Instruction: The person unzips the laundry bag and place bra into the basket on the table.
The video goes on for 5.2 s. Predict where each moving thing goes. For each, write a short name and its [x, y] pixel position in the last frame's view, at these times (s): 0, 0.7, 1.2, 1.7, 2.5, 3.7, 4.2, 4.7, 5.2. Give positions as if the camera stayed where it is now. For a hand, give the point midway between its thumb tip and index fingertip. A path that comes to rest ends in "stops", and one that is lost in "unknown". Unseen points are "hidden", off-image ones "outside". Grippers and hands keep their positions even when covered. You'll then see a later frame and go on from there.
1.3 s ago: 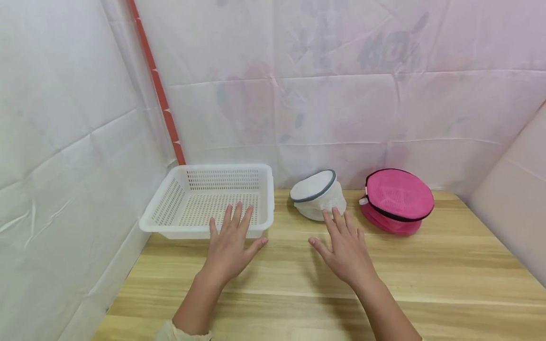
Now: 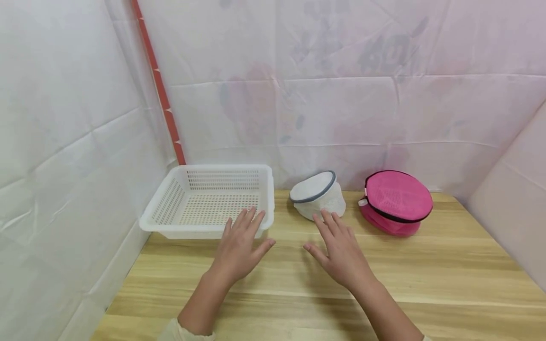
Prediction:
pink mesh laundry bag: [397, 202] [397, 202] [397, 202] [397, 202] [398, 202] [368, 234] [345, 239] [323, 239] [312, 238]
left hand: [277, 228] [289, 229] [295, 231] [314, 236] [324, 248] [315, 252] [313, 247] [309, 236] [308, 239]
right hand: [319, 233] [326, 234] [346, 228] [373, 214] [396, 207] [366, 236] [355, 247] [339, 246] [332, 242]

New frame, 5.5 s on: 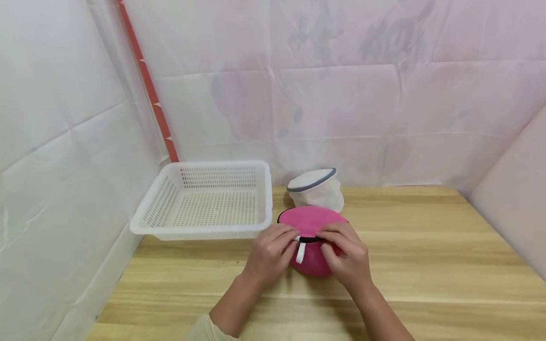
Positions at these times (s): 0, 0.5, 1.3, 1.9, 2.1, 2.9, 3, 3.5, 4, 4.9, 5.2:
left hand: [307, 240] [305, 245] [307, 243] [311, 246] [313, 247] [312, 249] [312, 249] [312, 247] [310, 249] [314, 251] [318, 248]
right hand: [332, 241] [322, 240] [310, 244] [312, 244] [314, 244] [315, 244] [316, 244] [319, 244] stops

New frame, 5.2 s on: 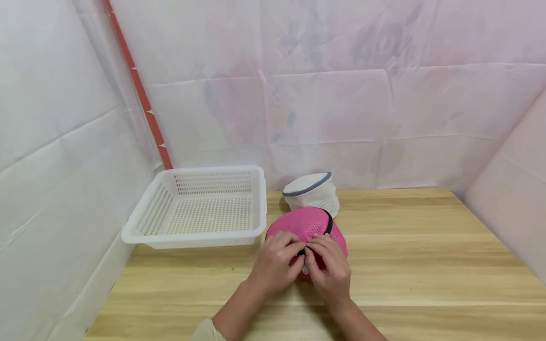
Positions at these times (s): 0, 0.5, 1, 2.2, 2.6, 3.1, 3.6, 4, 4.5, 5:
left hand: [314, 252] [311, 251] [314, 253] [305, 248] [303, 244] [310, 250] [313, 251] [312, 252] [311, 252] [307, 248]

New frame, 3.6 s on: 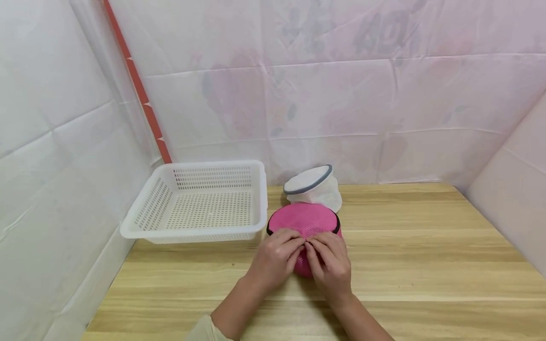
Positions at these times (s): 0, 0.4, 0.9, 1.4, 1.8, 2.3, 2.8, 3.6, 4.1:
left hand: [314, 246] [314, 247] [313, 247] [308, 244] [304, 239] [308, 241] [315, 245] [311, 244] [309, 244]

